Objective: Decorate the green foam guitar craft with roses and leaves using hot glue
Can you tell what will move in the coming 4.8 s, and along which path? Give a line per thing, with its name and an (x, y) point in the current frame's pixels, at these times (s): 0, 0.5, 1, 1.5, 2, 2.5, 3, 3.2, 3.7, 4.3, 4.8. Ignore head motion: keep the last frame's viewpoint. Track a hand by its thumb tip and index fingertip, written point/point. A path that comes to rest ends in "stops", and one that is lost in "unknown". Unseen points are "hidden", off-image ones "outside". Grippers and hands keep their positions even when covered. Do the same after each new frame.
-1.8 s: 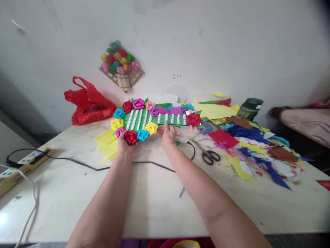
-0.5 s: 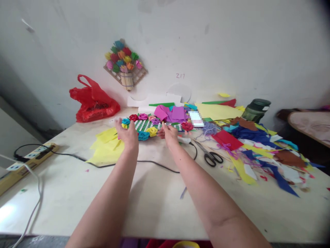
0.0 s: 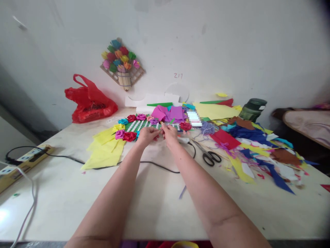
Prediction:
small green foam leaf: hidden (173, 119) (175, 119) (175, 121) (173, 121) (168, 117) (166, 118) (165, 117) (162, 119) (160, 117) (164, 121)
left hand: (161, 132)/(160, 134) (161, 129)/(158, 130) (159, 124)/(158, 128) (160, 124)/(157, 129) (159, 125)/(160, 126) (158, 123)/(154, 128) (159, 125)/(153, 130) (159, 126)/(152, 131) (157, 128)/(151, 132) (157, 128)/(151, 132) (161, 133)/(155, 131)
right hand: (162, 122)/(161, 129) (160, 125)/(162, 129) (161, 122)/(162, 125) (160, 124)/(161, 128) (161, 123)/(163, 126) (155, 124)/(159, 128) (153, 127)/(156, 132) (153, 129)/(155, 132) (152, 135)/(153, 133) (157, 127)/(154, 129) (157, 126)/(160, 130)

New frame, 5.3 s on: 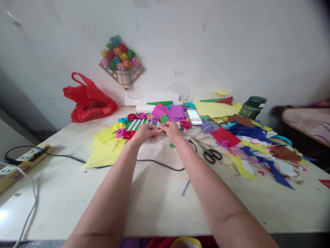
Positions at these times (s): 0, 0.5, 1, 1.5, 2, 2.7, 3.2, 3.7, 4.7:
small green foam leaf: (164, 118) (164, 120) hidden hidden hidden (171, 116) (170, 116) (169, 117) (168, 119)
left hand: (163, 132)/(158, 135) (162, 131)/(157, 134) (162, 129)/(159, 133) (157, 127)/(159, 132) (160, 125)/(161, 131) (163, 126)/(161, 132) (161, 125)/(161, 128) (161, 126)/(159, 132) (160, 130)/(155, 131)
right hand: (158, 124)/(161, 128) (158, 124)/(162, 130) (159, 123)/(160, 128) (160, 123)/(161, 126) (161, 123)/(162, 126) (162, 122)/(164, 126) (162, 121)/(163, 126) (162, 121)/(165, 129) (159, 126)/(165, 134)

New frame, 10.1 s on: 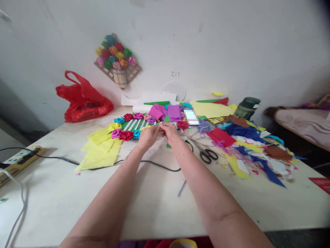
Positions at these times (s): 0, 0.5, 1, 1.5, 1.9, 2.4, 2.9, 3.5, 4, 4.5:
small green foam leaf: (167, 119) (163, 119) (156, 127) (155, 129) (165, 121) (168, 120) (169, 121) (170, 121) (172, 123) (172, 125)
left hand: (159, 128)/(157, 134) (156, 120)/(155, 125) (158, 126)/(152, 131) unknown
right hand: (159, 122)/(162, 127) (156, 127)/(158, 130) (152, 137)/(155, 139) (150, 138)/(153, 139) (156, 126)/(159, 130) (157, 123)/(160, 127) (159, 124)/(161, 126) (160, 124)/(161, 126) (162, 123)/(164, 124) (163, 124)/(164, 126)

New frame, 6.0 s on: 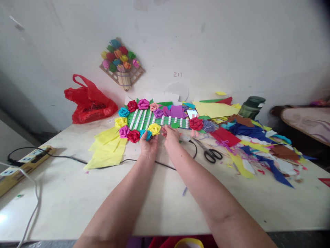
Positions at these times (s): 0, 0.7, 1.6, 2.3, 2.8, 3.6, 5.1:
left hand: (147, 132)/(148, 129) (147, 131)/(147, 129) (147, 131)/(148, 128) (148, 132)/(148, 129) (148, 132)/(148, 129) (148, 132)/(148, 128) (160, 137)/(155, 129)

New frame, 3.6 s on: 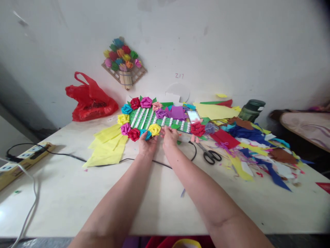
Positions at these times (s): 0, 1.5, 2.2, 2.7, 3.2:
left hand: (148, 132)/(149, 128) (160, 137)/(155, 129) (161, 135)/(158, 128) stops

